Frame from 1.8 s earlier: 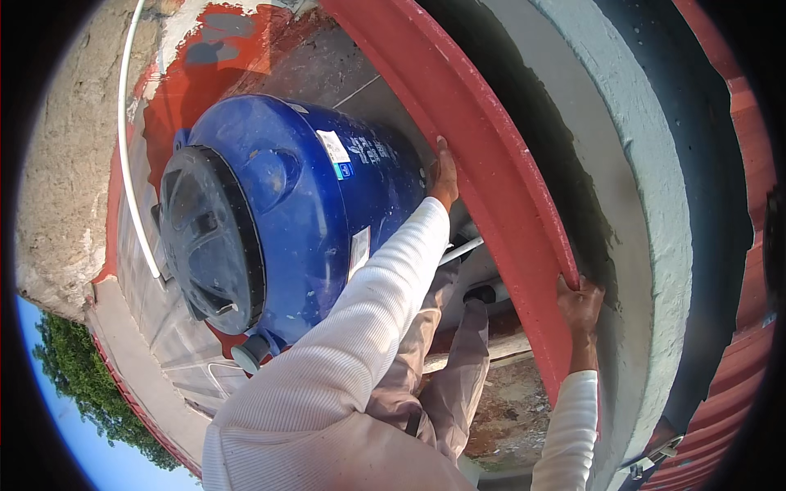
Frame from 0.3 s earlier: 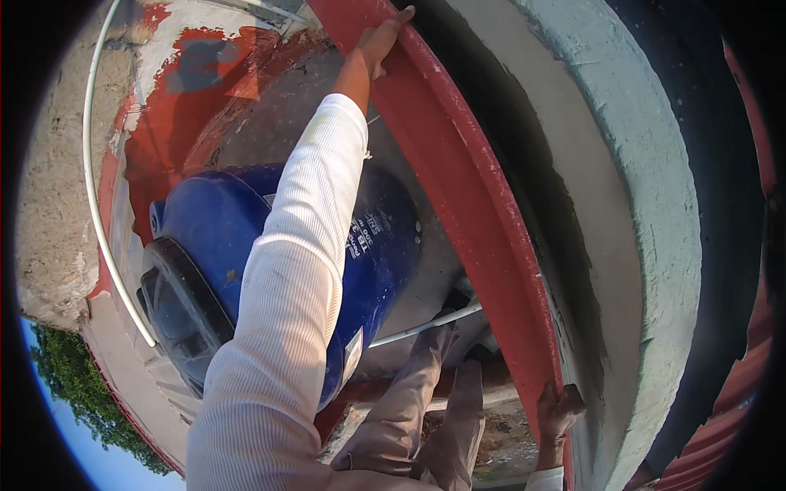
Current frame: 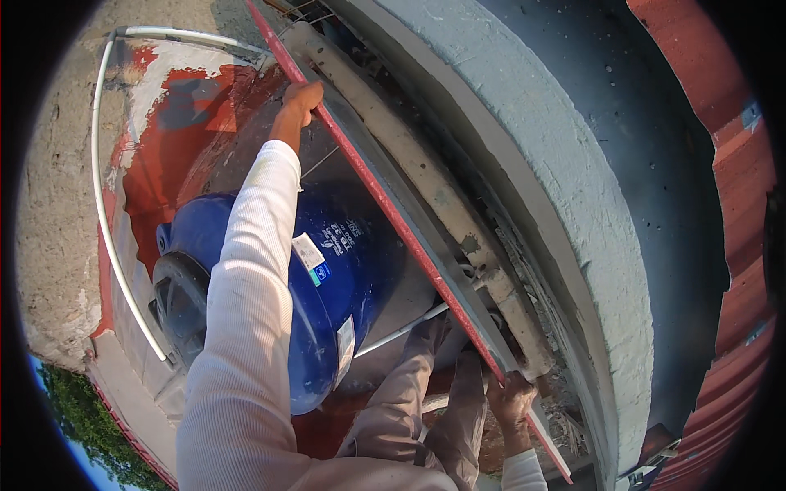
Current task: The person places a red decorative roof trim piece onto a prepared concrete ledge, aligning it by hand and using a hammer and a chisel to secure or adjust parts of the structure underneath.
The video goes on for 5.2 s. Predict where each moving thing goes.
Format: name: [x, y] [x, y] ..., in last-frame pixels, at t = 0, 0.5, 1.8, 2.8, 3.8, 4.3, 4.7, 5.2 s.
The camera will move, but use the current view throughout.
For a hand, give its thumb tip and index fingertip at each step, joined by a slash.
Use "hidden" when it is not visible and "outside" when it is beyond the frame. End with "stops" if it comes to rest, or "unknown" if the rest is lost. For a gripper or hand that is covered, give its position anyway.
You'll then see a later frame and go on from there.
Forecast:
red and silver ribbed metal roof sheet: [411, 231] [360, 313] outside [685, 366] [635, 246] [637, 212] [637, 222] [626, 257]
left hand: [324, 84]/[324, 87] [236, 118]/[238, 111] unknown
right hand: [499, 375]/[505, 381] [476, 463]/[482, 467] unknown

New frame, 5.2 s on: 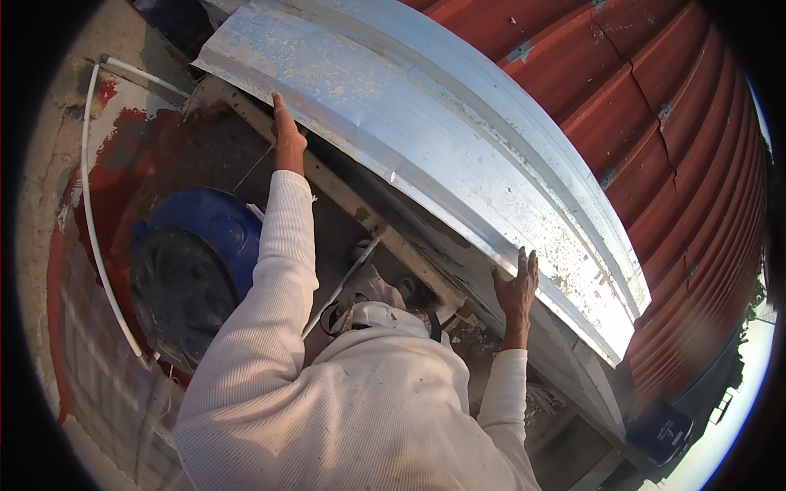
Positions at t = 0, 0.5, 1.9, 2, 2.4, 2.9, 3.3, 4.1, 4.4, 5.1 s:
red and silver ribbed metal roof sheet: [448, 150] [502, 189] [584, 246] [590, 247] [581, 228] [591, 228] [591, 231] [584, 202] [626, 203] [665, 340]
cement-stained plastering trowel: [593, 344] [593, 344] [593, 344] [593, 344] [596, 343] [599, 333] [598, 331] [605, 330] stops
left hand: [276, 89]/[284, 109] [364, 136]/[374, 142] [501, 202]/[520, 197] [505, 195]/[521, 191] [504, 176]/[514, 170] [523, 170]/[529, 161] [529, 173]/[530, 166] [558, 191]/[563, 176] [613, 130]/[620, 108] unknown
right hand: [497, 267]/[524, 247] [517, 300]/[526, 302] [583, 281]/[570, 274] [587, 287]/[572, 277] [584, 338]/[576, 346] [601, 322]/[592, 322] [599, 316]/[593, 318] [625, 300]/[640, 298] [680, 285]/[689, 287] [660, 443]/[690, 423]

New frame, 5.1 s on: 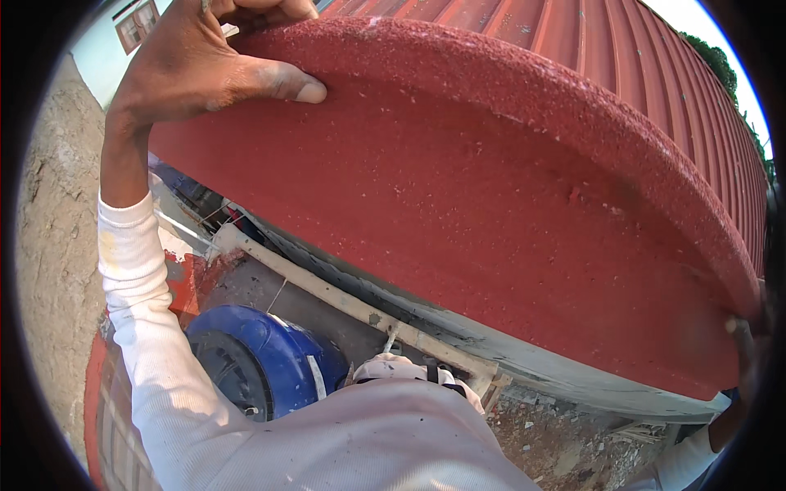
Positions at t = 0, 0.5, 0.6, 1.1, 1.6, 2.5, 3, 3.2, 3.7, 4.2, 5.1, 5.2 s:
red and silver ribbed metal roof sheet: [467, 196] [385, 284] [382, 289] [391, 305] [396, 310] [398, 348] [371, 336] [356, 327] [352, 318] [352, 310] [370, 288] [367, 292]
left hand: [323, 95]/[315, 53] [233, 240]/[234, 205] [237, 253]/[231, 223] [286, 257]/[279, 238] [313, 279]/[308, 262] [325, 324]/[323, 313] [325, 322]/[325, 314] [329, 320]/[331, 314] [335, 311]/[335, 304] [322, 302]/[322, 296] [347, 278]/[333, 262] [352, 287]/[332, 287]
right hand: [720, 348]/[741, 298] [581, 394]/[617, 342] [564, 387]/[593, 337] [529, 366]/[541, 357] [514, 383]/[526, 376] [456, 392]/[464, 388] [447, 384]/[454, 381] [450, 380]/[458, 377] [456, 373]/[463, 371] [441, 368]/[448, 366] [448, 316]/[456, 309] [445, 314]/[454, 307]

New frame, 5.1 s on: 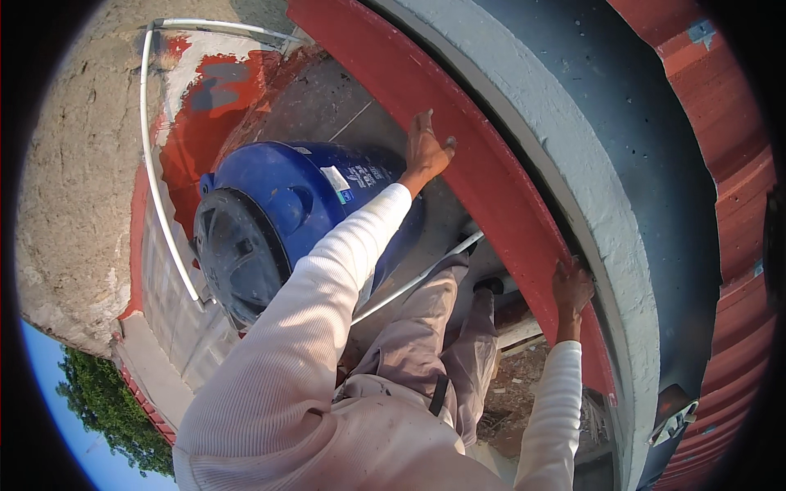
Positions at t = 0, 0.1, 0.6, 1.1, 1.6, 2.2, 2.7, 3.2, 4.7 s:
red and silver ribbed metal roof sheet: [479, 166] [472, 166] [496, 195] [528, 251] [549, 278] [553, 275] [546, 272] [545, 275] [562, 288]
left hand: [450, 138]/[435, 106] [453, 148]/[425, 135] [488, 167]/[452, 168] [547, 184]/[502, 159] [543, 172]/[534, 157] [533, 156]/[527, 155] [544, 156]/[537, 157] [551, 178]/[549, 171] [534, 217]/[542, 185]
right hand: [556, 258]/[570, 253] [555, 254]/[570, 249] [561, 261]/[575, 255] [556, 254]/[563, 247] [565, 346]/[576, 347] [559, 341]/[557, 345] [567, 329]/[580, 340] stops

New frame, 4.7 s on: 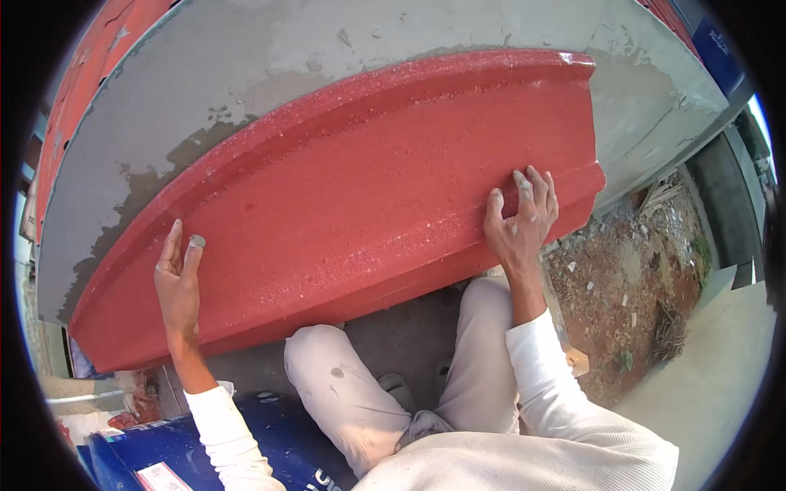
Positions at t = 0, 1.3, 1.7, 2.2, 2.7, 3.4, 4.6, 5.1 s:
red and silver ribbed metal roof sheet: [362, 203] [369, 214] [310, 240] [297, 239] [292, 240] [271, 252] [235, 264] [238, 252]
left hand: [198, 237]/[180, 216] [192, 283]/[155, 295] [201, 324]/[200, 332] [213, 346]/[220, 349] [232, 332]/[242, 320] [236, 331]/[250, 331] [242, 327]/[255, 323] [239, 320]/[255, 325]
right hand: [503, 194]/[521, 170] [579, 121]/[598, 121] [579, 121]/[603, 118] [365, 276]/[344, 235] [365, 275]/[346, 232] [367, 272]/[354, 237] [292, 291]/[269, 261] [266, 289]/[265, 265]

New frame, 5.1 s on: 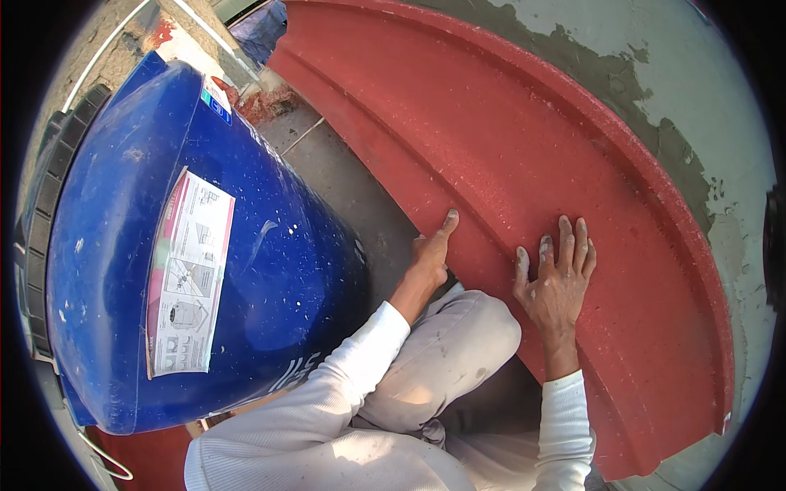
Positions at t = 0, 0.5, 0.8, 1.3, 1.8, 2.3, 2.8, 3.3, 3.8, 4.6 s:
red and silver ribbed metal roof sheet: [534, 190] [534, 193] [533, 194] [547, 223] [524, 203] [526, 198] [529, 195] [528, 192] [526, 190] [530, 196]
left hand: [453, 209]/[443, 221] [453, 208]/[435, 226] [451, 213]/[434, 226] [446, 212]/[439, 221] [449, 211]/[429, 230] [444, 211]/[430, 227] [457, 211]/[444, 224] [462, 212]/[452, 223] [466, 217]/[455, 230] [462, 211]/[456, 219]
right hand: [526, 250]/[547, 237] [528, 249]/[549, 237] [529, 254]/[548, 242] [685, 264]/[707, 253] [683, 253]/[714, 251] [685, 256]/[715, 257] [701, 278]/[727, 286] [698, 305]/[724, 320] [697, 324]/[741, 329] [704, 304]/[719, 330]

